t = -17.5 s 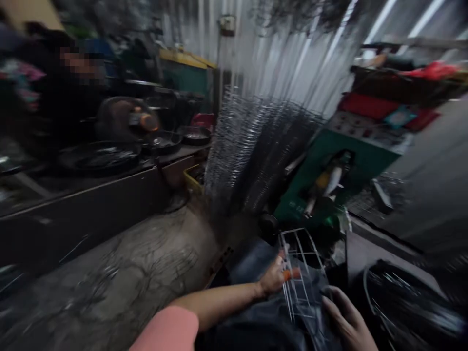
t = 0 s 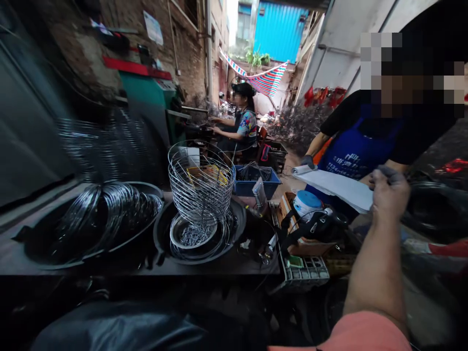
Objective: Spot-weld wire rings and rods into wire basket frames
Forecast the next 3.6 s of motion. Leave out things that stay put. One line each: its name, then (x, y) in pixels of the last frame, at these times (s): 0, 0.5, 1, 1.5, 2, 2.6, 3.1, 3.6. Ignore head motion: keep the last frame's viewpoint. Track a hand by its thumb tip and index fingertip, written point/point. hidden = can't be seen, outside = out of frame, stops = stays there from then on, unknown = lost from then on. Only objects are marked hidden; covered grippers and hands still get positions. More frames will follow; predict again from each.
white paper notepad: (338, 188) (332, 195) (294, 160) (85, 283) (119, 330) (115, 327) (97, 339) (96, 340)
right hand: (375, 170)/(376, 166) (311, 194)/(312, 187) (316, 150)/(313, 150) (114, 271)/(120, 272) outside (128, 282)/(133, 276) (117, 296)/(108, 282) (110, 340)/(101, 335)

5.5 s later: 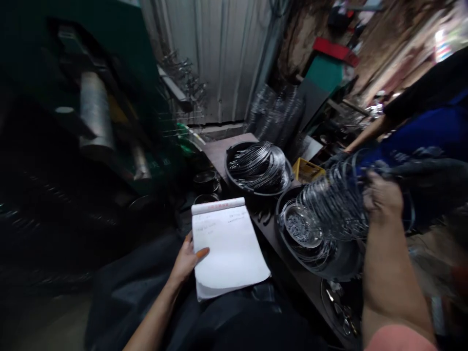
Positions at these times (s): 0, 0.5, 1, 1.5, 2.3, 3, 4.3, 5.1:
black pen: hidden hidden (238, 229) (237, 238) (240, 227) (238, 220) (242, 227) (240, 239)

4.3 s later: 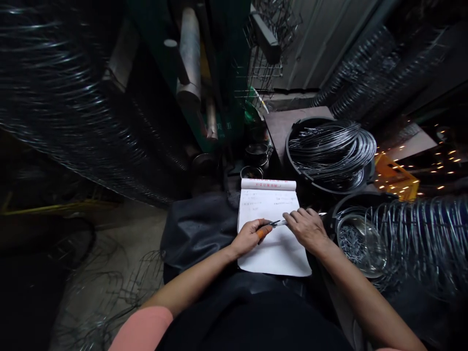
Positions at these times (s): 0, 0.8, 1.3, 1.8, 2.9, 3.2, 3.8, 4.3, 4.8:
black pen: (292, 220) (286, 231) (354, 218) (303, 215) (300, 218) stops
left hand: (273, 227)/(274, 228) (272, 235)/(276, 233) (288, 244)/(288, 220) (280, 247)/(282, 226) (280, 246)/(281, 229) stops
right hand: (291, 218)/(287, 218) (285, 229)/(282, 228) (363, 206)/(332, 205) (287, 204)/(288, 209) (279, 208)/(282, 213) stops

